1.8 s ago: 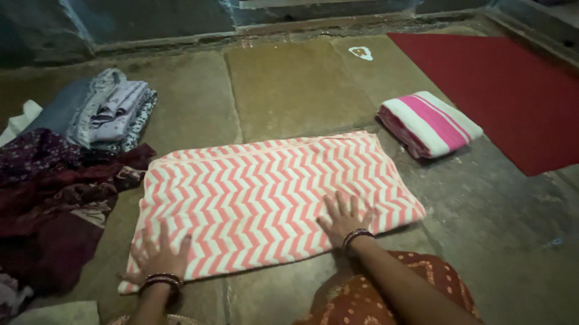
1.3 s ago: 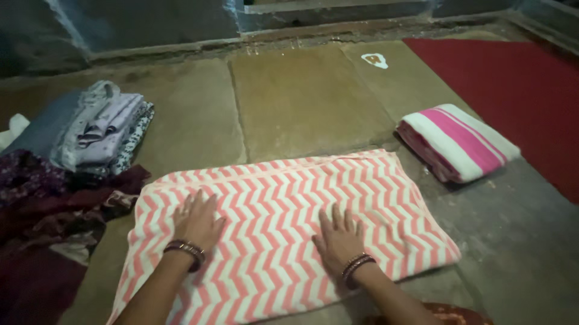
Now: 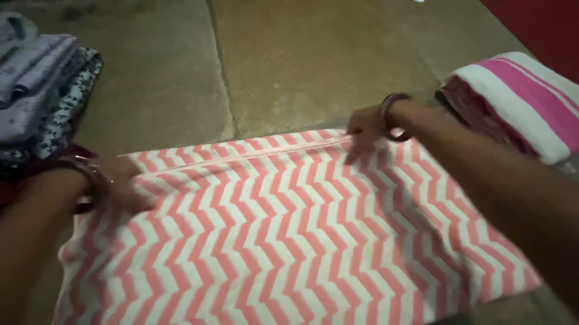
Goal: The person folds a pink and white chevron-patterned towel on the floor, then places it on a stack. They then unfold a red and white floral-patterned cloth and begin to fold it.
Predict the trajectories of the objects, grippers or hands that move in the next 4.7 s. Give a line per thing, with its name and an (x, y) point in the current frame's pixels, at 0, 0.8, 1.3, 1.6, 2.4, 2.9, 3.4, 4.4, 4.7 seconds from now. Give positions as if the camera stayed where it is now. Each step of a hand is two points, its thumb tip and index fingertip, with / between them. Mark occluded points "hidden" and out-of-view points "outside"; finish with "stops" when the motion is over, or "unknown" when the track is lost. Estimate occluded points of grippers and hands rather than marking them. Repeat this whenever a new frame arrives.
pink and white chevron towel: (276, 239) (255, 214) (261, 218) (261, 218) (261, 218) (261, 218) (261, 218) (266, 223) (266, 223)
left hand: (151, 202)/(137, 192) (135, 169)/(125, 152) (180, 170)/(148, 142) (124, 190)/(89, 170) (204, 299)/(168, 263) (196, 310)/(162, 275) (203, 309)/(167, 276) outside/(301, 294) outside/(300, 292)
right hand: (348, 158)/(364, 148) (350, 120)/(355, 96) (333, 133)/(348, 107) (395, 137)/(414, 118) (344, 260)/(353, 217) (394, 249)/(411, 213) (419, 246)/(451, 224) (448, 224)/(471, 231) (445, 229)/(475, 236)

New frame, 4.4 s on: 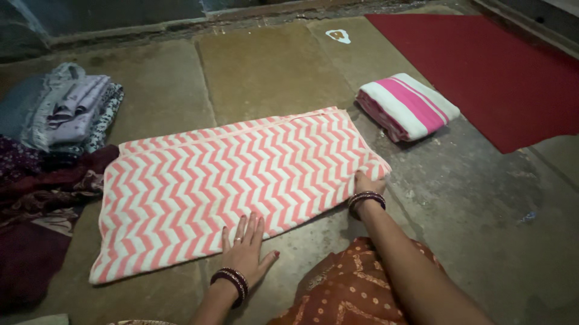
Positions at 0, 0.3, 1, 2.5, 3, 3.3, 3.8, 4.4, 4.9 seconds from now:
pink and white chevron towel: (237, 185) (238, 185) (236, 190) (241, 197) (238, 181) (235, 186) stops
left hand: (276, 252)/(259, 217) (272, 251)/(259, 217) (173, 256)/(194, 231) (133, 200)/(123, 194) (115, 179)/(110, 176) (147, 183)/(145, 162) (203, 187)/(188, 165) (209, 187)/(204, 169) (287, 173)/(284, 152)
right hand: (358, 173)/(377, 179) (357, 177)/(381, 183) (342, 204)/(329, 190) (325, 150)/(331, 142) (337, 147)/(343, 144) (320, 156)/(319, 139) (291, 167)/(300, 148) (346, 154)/(363, 142) (342, 140)/(353, 152)

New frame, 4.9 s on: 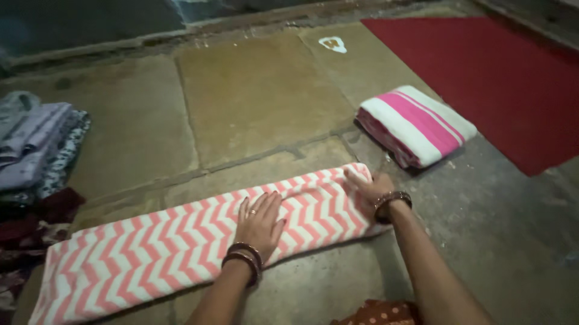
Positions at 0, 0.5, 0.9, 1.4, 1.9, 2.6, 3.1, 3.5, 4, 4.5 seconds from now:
pink and white chevron towel: (217, 238) (224, 237) (222, 239) (222, 239) (222, 239) (208, 262) (215, 260) (215, 258) (229, 254) (229, 254)
left hand: (282, 220)/(278, 194) (288, 223)/(286, 194) (287, 228)/(283, 197) (136, 246)/(114, 223) (119, 318)/(118, 273) (17, 277)/outside (64, 278)/(38, 287) (64, 284)/(54, 289) (179, 250)/(181, 230) (159, 260)/(135, 231)
right hand: (348, 174)/(361, 185) (367, 161)/(369, 160) (287, 203)/(284, 181) (321, 191)/(337, 170) (344, 252)/(334, 202) (369, 170)/(391, 156) (351, 187)/(372, 193) (368, 196)/(378, 188) (291, 208)/(288, 192) (309, 206)/(325, 179)

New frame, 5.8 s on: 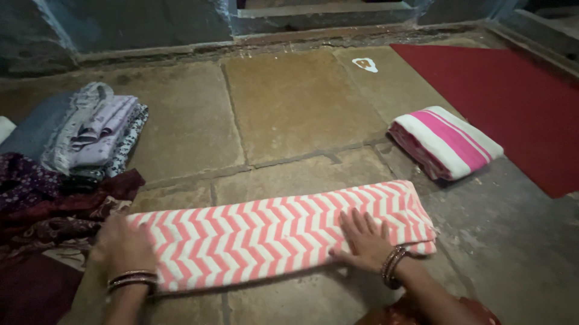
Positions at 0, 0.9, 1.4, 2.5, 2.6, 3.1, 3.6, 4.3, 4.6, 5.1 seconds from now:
pink and white chevron towel: (276, 237) (263, 236) (265, 233) (245, 240) (239, 242) (236, 244) stops
left hand: (147, 228)/(133, 221) (294, 250)/(281, 220) (310, 253)/(299, 222) (287, 218)/(284, 213) (283, 219)/(281, 214) (265, 229)/(247, 211) (294, 229)/(293, 202) (306, 220)/(305, 198) (321, 211)/(322, 192) (320, 207)/(309, 184)
right hand: (332, 251)/(339, 212) (390, 211)/(425, 218) (397, 208)/(391, 211) (296, 250)/(295, 223) (309, 229)/(309, 207) (299, 246)/(304, 210) (300, 277)/(305, 238) (305, 248)/(308, 217) (305, 247)/(306, 224) (321, 241)/(341, 220)

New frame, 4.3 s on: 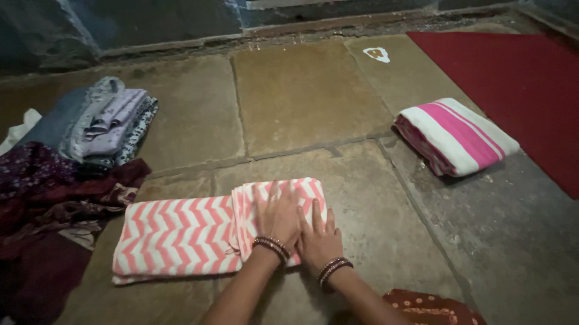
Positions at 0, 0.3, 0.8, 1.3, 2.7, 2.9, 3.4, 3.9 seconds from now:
left hand: (299, 211)/(299, 189) (315, 203)/(318, 183) (314, 199)/(305, 175) (317, 187)/(301, 182) (320, 232)/(316, 208) (324, 207)/(314, 182) (320, 196)/(305, 174) (317, 195)/(302, 173)
right hand: (298, 239)/(303, 209) (299, 238)/(301, 215) (313, 233)/(336, 213) (310, 249)/(322, 242) (337, 251)/(340, 247) (334, 245)/(337, 249) (328, 240)/(326, 247) (335, 243)/(336, 251)

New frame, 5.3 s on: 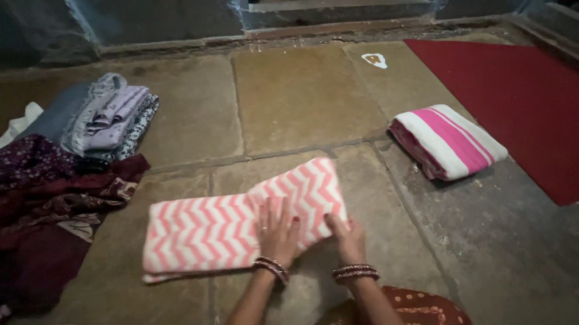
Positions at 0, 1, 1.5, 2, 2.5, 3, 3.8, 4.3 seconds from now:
pink and white chevron towel: (249, 226) (250, 236) (248, 236) (249, 219) (249, 219) (274, 228) (282, 224) (280, 227)
left hand: (297, 222)/(284, 200) (227, 219)/(212, 214) (247, 288)/(248, 227) (238, 249)/(249, 217) (247, 256)/(230, 212) (258, 243)/(216, 229) (262, 237)/(245, 235) (261, 236)/(233, 221)
right hand: (329, 216)/(331, 213) (270, 286)/(283, 215) (293, 270)/(279, 224) (283, 242)/(265, 216) (271, 256)/(263, 222) (323, 224)/(330, 216) (295, 239)/(299, 231) (281, 253)/(289, 239)

